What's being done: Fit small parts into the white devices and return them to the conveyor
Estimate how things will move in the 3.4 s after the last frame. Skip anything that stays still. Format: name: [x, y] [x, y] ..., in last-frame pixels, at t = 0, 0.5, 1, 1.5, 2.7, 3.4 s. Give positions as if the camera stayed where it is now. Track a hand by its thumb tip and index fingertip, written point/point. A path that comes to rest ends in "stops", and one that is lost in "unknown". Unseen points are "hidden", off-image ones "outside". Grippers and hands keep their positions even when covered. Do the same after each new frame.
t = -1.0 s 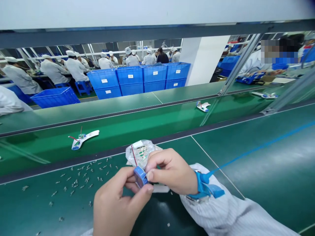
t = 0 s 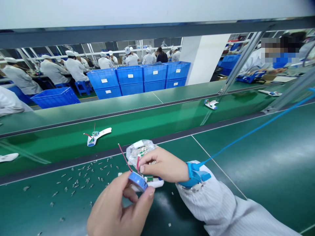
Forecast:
white device with blue ends and circuit board: [148, 182] [150, 179] [147, 171] [146, 177] [156, 197] [158, 197]
left hand: [142, 179]/[135, 175] [152, 180]/[145, 177] [145, 168]/[146, 166] [139, 169]/[139, 165] [148, 179]/[151, 163] [153, 180]/[159, 164]
right hand: [139, 170]/[140, 177] [143, 160]/[145, 172] [154, 158]/[145, 166] [156, 168]/[151, 180] [156, 182]/[169, 194] [158, 180]/[173, 192]

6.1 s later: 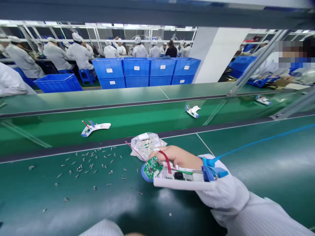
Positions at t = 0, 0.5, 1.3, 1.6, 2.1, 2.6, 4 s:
white device with blue ends and circuit board: [177, 176] [187, 188] [163, 183] [172, 193] [166, 190] [158, 187] [174, 190]

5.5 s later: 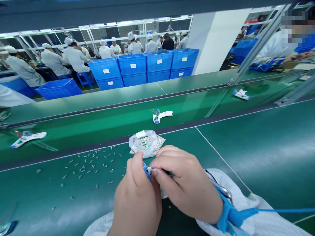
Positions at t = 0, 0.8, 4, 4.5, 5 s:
white device with blue ends and circuit board: [157, 178] [158, 179] [196, 102] stops
white device with blue ends and circuit board: [161, 115] [161, 115] [203, 106] [203, 110] [160, 147]
right hand: [156, 165]/[155, 180] [158, 166]/[160, 182] [195, 109]/[198, 108] [202, 111]/[204, 110] [188, 159]/[190, 157]

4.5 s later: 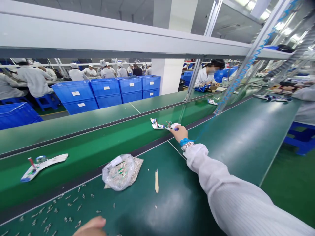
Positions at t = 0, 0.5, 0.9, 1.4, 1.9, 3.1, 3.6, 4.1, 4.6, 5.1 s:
white device with blue ends and circuit board: [172, 127] [130, 181] [109, 202] [116, 183] [115, 230] [97, 214] [102, 205] [114, 219] [121, 217] [120, 218]
right hand: [170, 127]/[172, 126] [158, 185]/[159, 182] [152, 196]/[154, 205] [146, 175]/[143, 178] [116, 196]/[120, 201] [112, 189]/[108, 201] [124, 180]/[117, 190] [124, 193]/[129, 210] [131, 193]/[134, 211] [131, 195]/[136, 213]

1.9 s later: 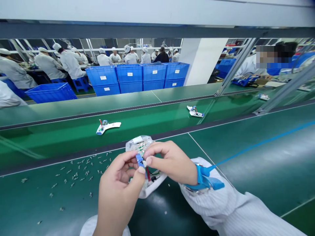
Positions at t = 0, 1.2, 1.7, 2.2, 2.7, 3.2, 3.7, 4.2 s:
white device with blue ends and circuit board: [150, 178] [137, 164] [140, 159] [154, 170] [157, 173] [155, 174] [158, 181] [158, 189]
left hand: [143, 163]/[138, 154] [130, 150]/[120, 145] [137, 157]/[131, 147] [146, 159]/[142, 149] [149, 164]/[146, 152] [148, 169]/[148, 155] [160, 182]/[159, 163] [151, 190]/[151, 176]
right hand: [144, 160]/[146, 165] [140, 155]/[136, 162] [151, 150]/[145, 156] [152, 158]/[156, 172] [157, 161]/[160, 174] [158, 162]/[161, 177] [163, 171]/[170, 187] [165, 180]/[175, 195]

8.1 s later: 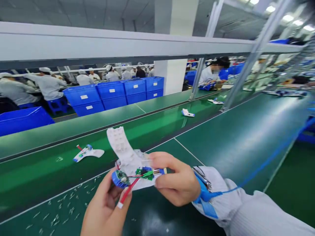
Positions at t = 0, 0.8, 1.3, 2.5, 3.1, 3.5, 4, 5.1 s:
white device with blue ends and circuit board: [133, 167] [138, 193] [142, 195] [137, 179] [142, 195] [150, 213] [154, 212] [154, 193]
left hand: [132, 180]/[121, 167] [131, 184]/[126, 178] [136, 184]/[127, 180] [135, 177]/[131, 176] [132, 181]/[129, 169] [133, 190]/[132, 173] [136, 195]/[139, 176] [149, 201]/[136, 171]
right hand: [157, 179]/[159, 189] [145, 176]/[140, 174] [132, 179]/[139, 180] [144, 164]/[138, 172] [144, 177]/[151, 191] [147, 181]/[156, 198] [148, 185]/[163, 200] [149, 171]/[153, 177]

